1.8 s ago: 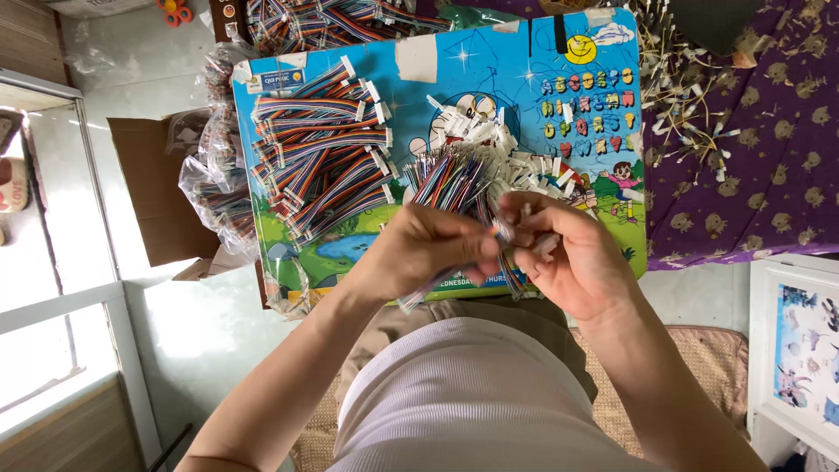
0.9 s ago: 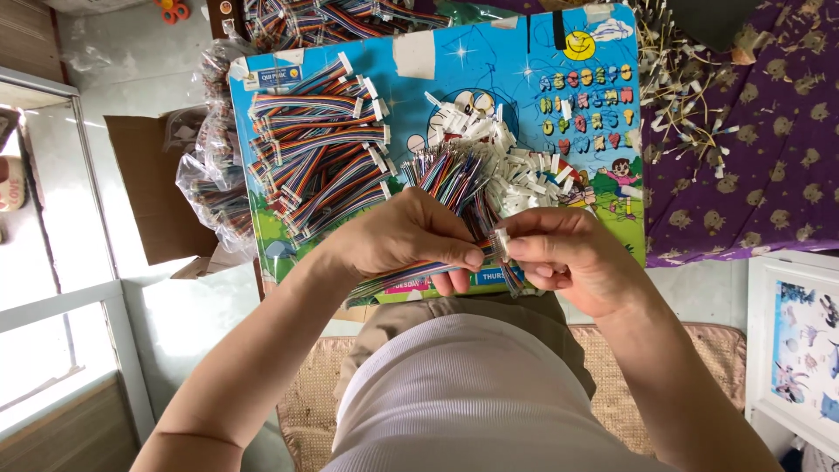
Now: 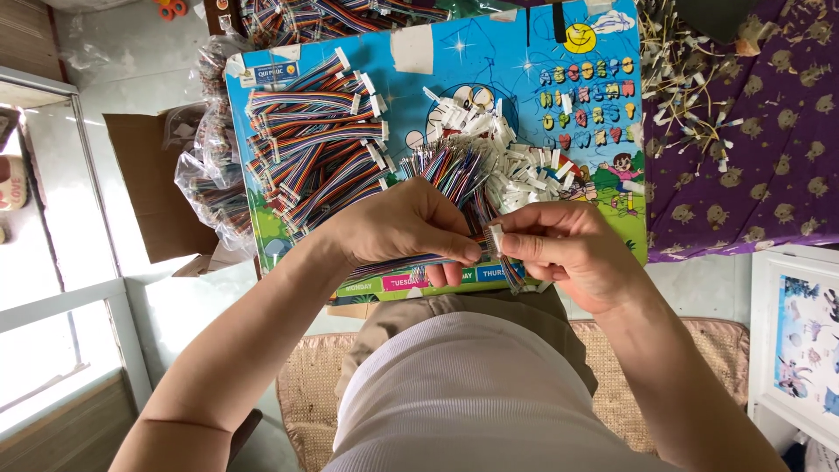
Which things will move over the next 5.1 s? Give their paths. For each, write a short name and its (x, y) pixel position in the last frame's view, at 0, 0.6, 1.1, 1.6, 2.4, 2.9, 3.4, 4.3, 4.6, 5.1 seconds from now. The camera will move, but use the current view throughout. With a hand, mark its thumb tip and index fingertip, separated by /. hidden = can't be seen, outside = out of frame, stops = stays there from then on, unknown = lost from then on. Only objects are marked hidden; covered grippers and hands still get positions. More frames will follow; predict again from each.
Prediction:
rainbow ribbon cable: (417, 261) (411, 254) (409, 244) (406, 244) (391, 234) (398, 233) (333, 179) hidden hidden hidden
rainbow ribbon cable: hidden hidden hidden hidden hidden hidden hidden (494, 184) (466, 215) (474, 257)
white plastic connector: (497, 239) (493, 227) (489, 223) (488, 225) (474, 232) (481, 227) hidden hidden hidden hidden
left hand: (479, 260)/(476, 263) (481, 240)/(476, 255) (461, 217)/(467, 228) (462, 214)/(465, 237) (460, 230)/(454, 258) (464, 224)/(452, 245) (384, 166)/(381, 158) (528, 262)/(532, 276) (460, 154)/(482, 170) (515, 234)/(513, 252)
right hand: (504, 244)/(492, 229) (497, 231)/(491, 223) (495, 228)/(491, 215) (492, 228)/(484, 216) (472, 239)/(471, 230) (482, 230)/(477, 219) (516, 260)/(526, 261) (509, 280)/(500, 292) (493, 301)/(511, 328) (519, 206)/(504, 220)

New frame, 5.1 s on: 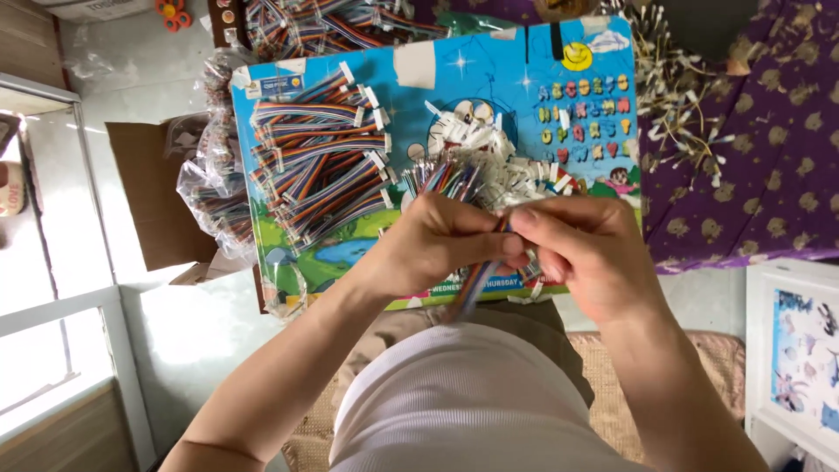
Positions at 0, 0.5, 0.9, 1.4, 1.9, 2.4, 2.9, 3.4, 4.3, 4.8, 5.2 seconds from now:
rainbow ribbon cable: (481, 269) (480, 281) (467, 251) (463, 258) (449, 262) (432, 270) (421, 273) (421, 266) (421, 261) (414, 257) (406, 253)
white plastic connector: hidden hidden hidden (530, 246) (521, 247) (512, 247) (502, 247) (502, 251) (498, 244) (492, 244) (481, 247)
left hand: (522, 247)/(520, 264) (527, 254)/(529, 258) (511, 217)/(510, 244) (508, 223)/(507, 244) (493, 245)/(498, 249) (485, 263)/(494, 264) (476, 266)/(482, 269) (483, 264)/(483, 268) (481, 259)/(477, 265) (483, 252)/(475, 265) (472, 252)/(473, 267)
right hand: (525, 219)/(510, 232) (503, 216)/(502, 244) (546, 181)/(503, 198) (526, 213)/(507, 179) (511, 237)/(492, 239) (496, 257)/(480, 227) (514, 253)/(493, 234) (513, 257)/(495, 234) (505, 249)/(491, 235) (497, 250)/(488, 239) (486, 258)/(482, 242)

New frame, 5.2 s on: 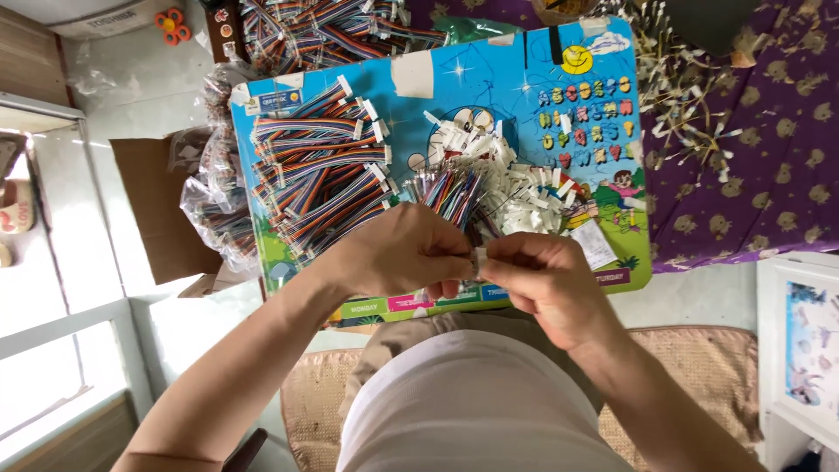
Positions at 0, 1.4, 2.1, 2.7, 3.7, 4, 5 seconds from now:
rainbow ribbon cable: (404, 269) (403, 260) (402, 257) (398, 261) (420, 258) (415, 257) (338, 180)
white plastic connector: (480, 260) (481, 263) (482, 253) (477, 247) (497, 245) (491, 244) (390, 205)
left hand: (470, 267)/(472, 282) (465, 253)/(465, 272) (457, 251)/(457, 272) (457, 257)/(447, 260) (465, 223)/(463, 228) (471, 227)/(469, 233) (450, 283)/(450, 260)
right hand: (486, 271)/(481, 255) (482, 268)/(481, 257) (487, 261)/(480, 247) (481, 253)/(474, 239) (505, 249)/(492, 234) (499, 248)/(488, 235) (507, 243)/(497, 238)

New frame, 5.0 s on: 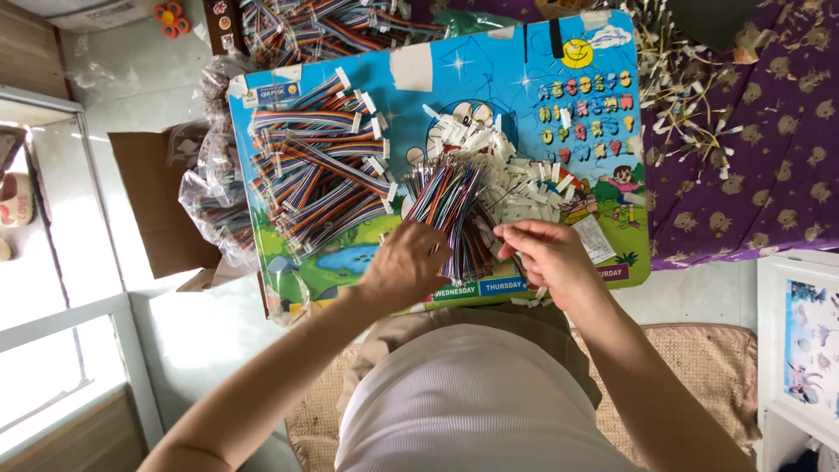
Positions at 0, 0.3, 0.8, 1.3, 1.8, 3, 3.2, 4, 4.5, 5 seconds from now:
rainbow ribbon cable: (490, 233) (499, 235) (559, 236) (501, 180) (477, 168) (488, 282) (482, 285) (454, 267) (459, 274) (448, 301)
left hand: (451, 276)/(451, 253) (458, 269)/(454, 254) (479, 235)/(483, 238) (528, 234)/(515, 264) (532, 243)/(523, 276) (526, 271)/(521, 283) (519, 266)/(517, 278) (499, 237)/(498, 262) (504, 259)/(509, 264) (500, 305)/(512, 301)
right hand: (508, 236)/(499, 231) (513, 271)/(528, 269) (573, 266)/(573, 240) (510, 271)/(502, 275) (511, 261)/(505, 268) (531, 196)/(518, 237) (535, 199)/(536, 256) (526, 227)/(507, 185) (507, 243)/(486, 237) (517, 264)/(493, 228)

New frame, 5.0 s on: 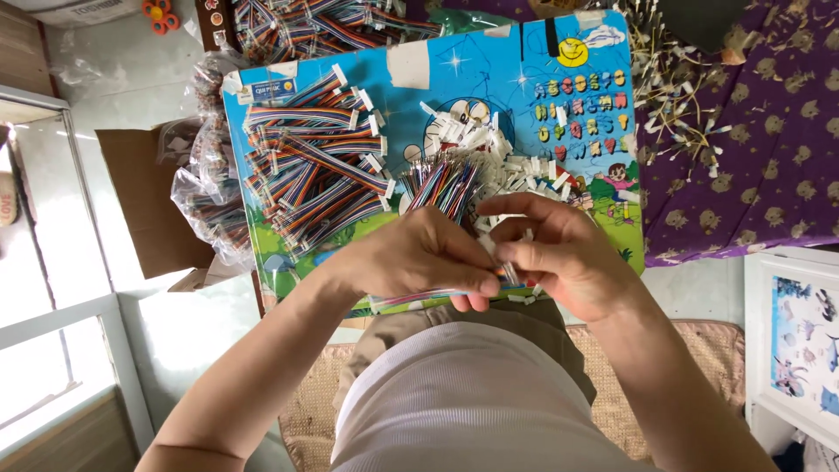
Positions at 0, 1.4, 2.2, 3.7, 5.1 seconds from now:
rainbow ribbon cable: (442, 290) (421, 270) (422, 265) (417, 240) (336, 163)
white plastic connector: hidden (506, 246) (502, 244) (492, 235) hidden
left hand: (494, 292)/(505, 289) (485, 273)/(488, 271) (486, 259)/(484, 264) (478, 235)/(479, 259) (382, 159)/(377, 158)
right hand: (511, 252)/(486, 217) (522, 248)/(501, 231) (511, 247)/(496, 236) (494, 240)/(487, 229) (509, 203)/(496, 205)

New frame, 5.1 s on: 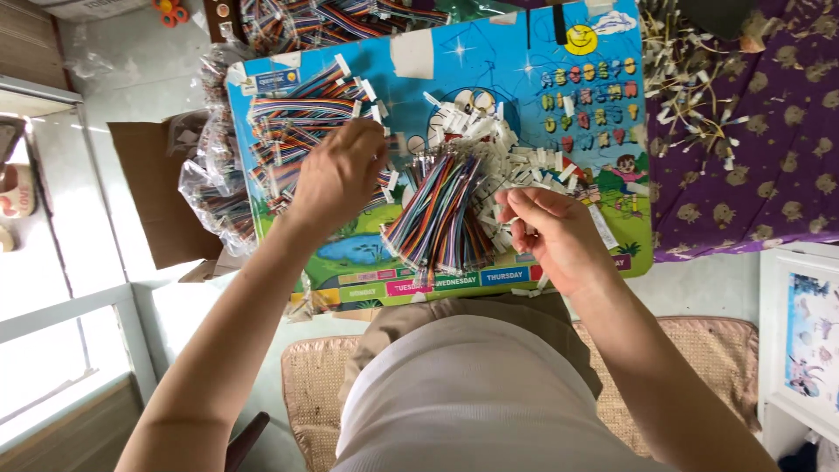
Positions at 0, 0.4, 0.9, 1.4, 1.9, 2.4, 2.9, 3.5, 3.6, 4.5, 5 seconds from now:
rainbow ribbon cable: hidden hidden (456, 172) (422, 198) (459, 276) (454, 273) (449, 279) (449, 270) (449, 270) (445, 250) (437, 277)
left hand: (385, 154)/(380, 152) (404, 234)/(395, 227) (478, 245)/(476, 252) (407, 137)/(424, 143) (510, 255)/(489, 277) (501, 249)/(490, 269) (500, 255)/(494, 266) (494, 247)/(490, 265) (494, 247)/(487, 267) (486, 212)/(490, 226) (487, 269)/(491, 269)
right hand: (513, 198)/(501, 200) (494, 215)/(480, 221) (455, 262)/(448, 278) (463, 296)/(477, 319) (520, 209)/(507, 242) (493, 193)/(495, 253) (488, 195)/(496, 254) (514, 201)/(498, 221) (513, 200)/(491, 209) (511, 191)/(491, 214) (509, 227)/(496, 209)

